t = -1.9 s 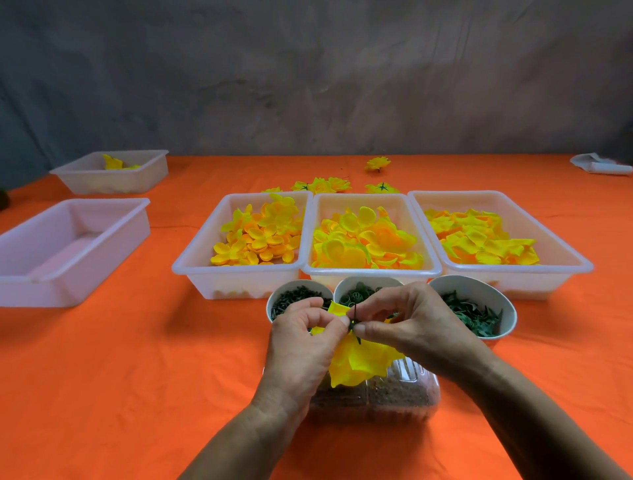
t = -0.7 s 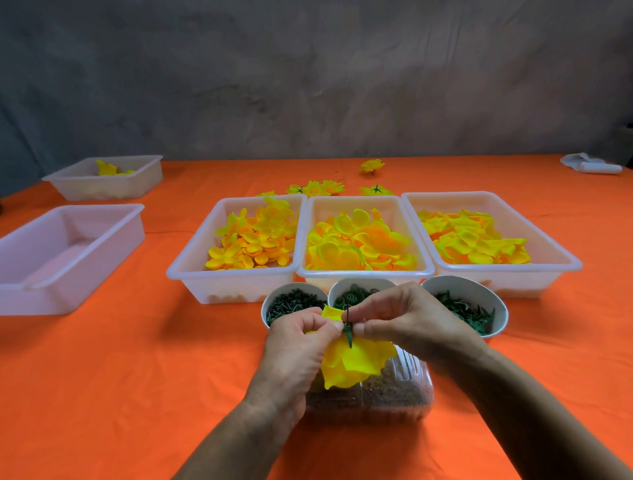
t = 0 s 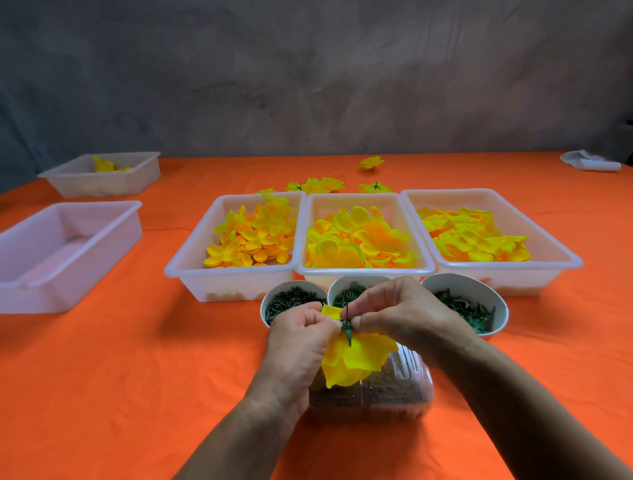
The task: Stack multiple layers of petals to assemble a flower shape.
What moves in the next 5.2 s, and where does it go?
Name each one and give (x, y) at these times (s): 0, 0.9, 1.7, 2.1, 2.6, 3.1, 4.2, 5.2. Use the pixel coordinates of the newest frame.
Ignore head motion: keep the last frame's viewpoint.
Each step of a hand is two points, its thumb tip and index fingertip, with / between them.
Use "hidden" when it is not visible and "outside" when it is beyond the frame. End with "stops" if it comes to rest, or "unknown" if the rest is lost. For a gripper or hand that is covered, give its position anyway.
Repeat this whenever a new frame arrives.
left hand: (338, 322)/(340, 334) (341, 326)/(343, 337) (344, 340)/(341, 330) (339, 334)/(342, 329) (340, 334)/(340, 340) (345, 324)/(349, 311) (342, 326)/(347, 313) (355, 319)/(350, 317)
right hand: (348, 326)/(338, 318) (348, 332)/(343, 320) (346, 341)/(342, 324) (354, 333)/(348, 325) (355, 334)/(349, 330) (339, 322)/(341, 321) (335, 332)/(341, 331) (336, 330)/(347, 335)

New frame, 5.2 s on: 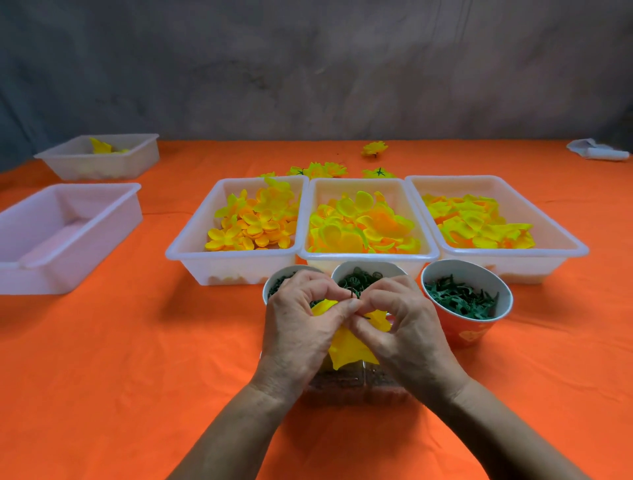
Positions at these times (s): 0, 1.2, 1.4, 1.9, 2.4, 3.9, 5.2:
left hand: (361, 302)/(355, 300) (350, 311)/(348, 315) (339, 316)/(350, 313) (356, 297)/(355, 299) (359, 295)/(354, 298) (347, 311)/(347, 311) (346, 321)/(347, 309)

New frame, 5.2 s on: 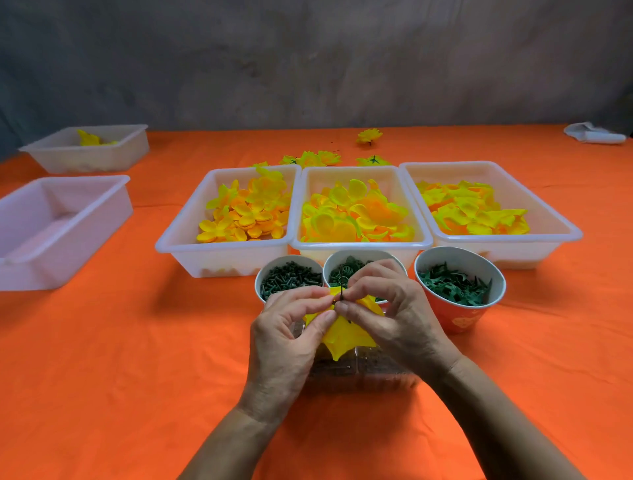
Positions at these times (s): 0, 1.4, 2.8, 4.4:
yellow artificial rose with green calyx: (342, 325) (337, 305) (353, 246) (386, 230)
left hand: (337, 310)/(337, 299) (359, 326)/(332, 298) (350, 311)/(347, 313) (381, 212)/(369, 198)
right hand: (333, 304)/(339, 304) (335, 279)/(335, 283) (360, 217)/(359, 216) (385, 244)/(358, 224)

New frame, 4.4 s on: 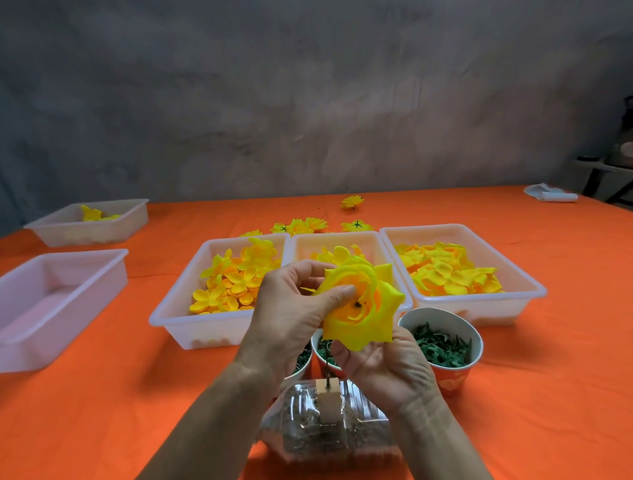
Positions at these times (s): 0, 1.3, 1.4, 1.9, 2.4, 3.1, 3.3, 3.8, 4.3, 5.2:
yellow artificial rose with green calyx: (359, 304) (369, 277) (368, 281) (344, 298) (342, 312) (349, 285) (353, 287) (350, 289) (352, 289) (347, 310)
left hand: (354, 287)/(344, 275) (334, 254)/(337, 274) (338, 261)/(338, 277) (324, 281)/(319, 277) (334, 287)/(335, 280) (313, 257)/(316, 277) (331, 292)/(330, 295) (317, 276)/(323, 292) (342, 302)/(337, 309) (321, 276)/(327, 284)
right hand: (356, 319)/(336, 298) (359, 304)/(353, 290) (353, 304)/(350, 289) (345, 305)/(341, 294) (340, 316)/(338, 312) (343, 306)/(337, 292) (343, 303)/(338, 292) (347, 304)/(342, 294) (348, 303)/(346, 294) (348, 327)/(339, 316)

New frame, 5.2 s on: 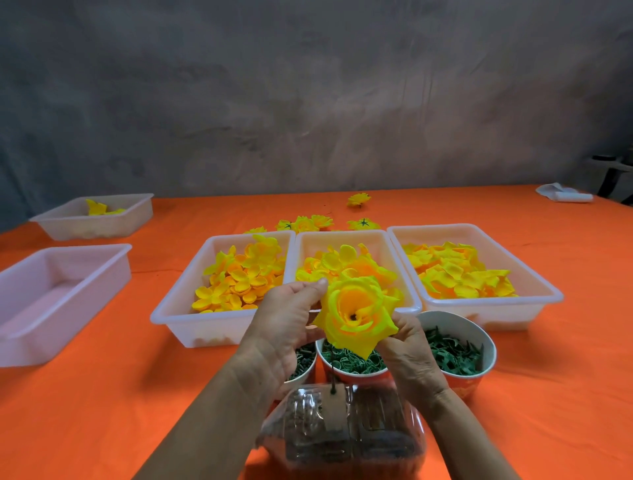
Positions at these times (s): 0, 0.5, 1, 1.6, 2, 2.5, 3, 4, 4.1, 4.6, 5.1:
yellow artificial rose with green calyx: (355, 314) (360, 312) (351, 308) (363, 296) (360, 300) (359, 304) (352, 309) (357, 299) (356, 299) (356, 301) (354, 304)
left hand: (328, 277)/(334, 286) (329, 276)/(332, 284) (327, 294)/(320, 290) (330, 285)/(331, 297) (334, 296)/(323, 293) (331, 295)/(325, 296) (322, 292)/(316, 298) (336, 312)/(330, 303) (334, 312)/(327, 303) (331, 306)/(323, 302) (336, 326)/(326, 305)
right hand: (356, 331)/(346, 319) (350, 323)/(345, 308) (347, 327)/(343, 325) (358, 312)/(353, 300) (347, 320)/(349, 308) (350, 321)/(350, 311) (344, 323)/(345, 314) (350, 314)/(352, 307) (352, 316)/(351, 309) (348, 315)/(351, 307) (350, 316)/(353, 313)

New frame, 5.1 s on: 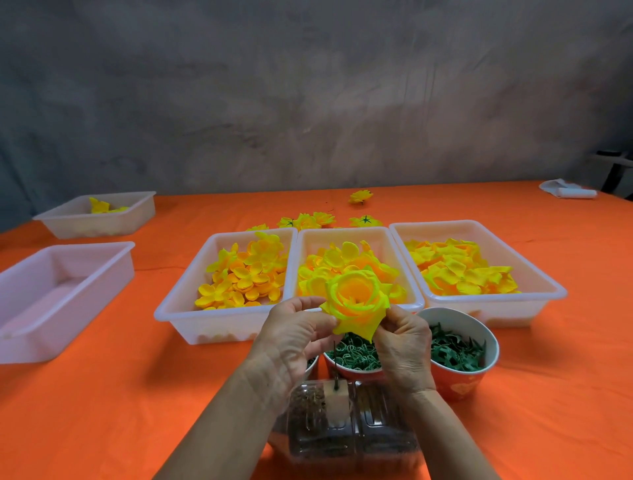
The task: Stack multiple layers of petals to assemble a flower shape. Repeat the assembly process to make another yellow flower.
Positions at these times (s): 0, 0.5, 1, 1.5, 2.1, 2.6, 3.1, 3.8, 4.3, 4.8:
yellow artificial rose with green calyx: (356, 301) (350, 301) (350, 294) (354, 290) (345, 273) (334, 236) (332, 211) (322, 202) (304, 213) (304, 213)
left hand: (338, 323)/(329, 302) (326, 312)/(318, 289) (324, 305)/(318, 286) (327, 293)/(320, 288) (326, 287)/(318, 283) (299, 253)/(308, 261) (288, 247)/(300, 253) (267, 248)/(279, 250) (242, 254)/(252, 253) (220, 254)/(226, 253)
right hand: (352, 312)/(355, 310) (348, 313)/(352, 317) (347, 304)/(351, 299) (350, 303)/(354, 306) (347, 292)/(347, 297) (332, 252)/(331, 252) (331, 229)/(331, 226) (324, 213)/(329, 206) (306, 230)/(299, 227) (285, 236)/(278, 233)

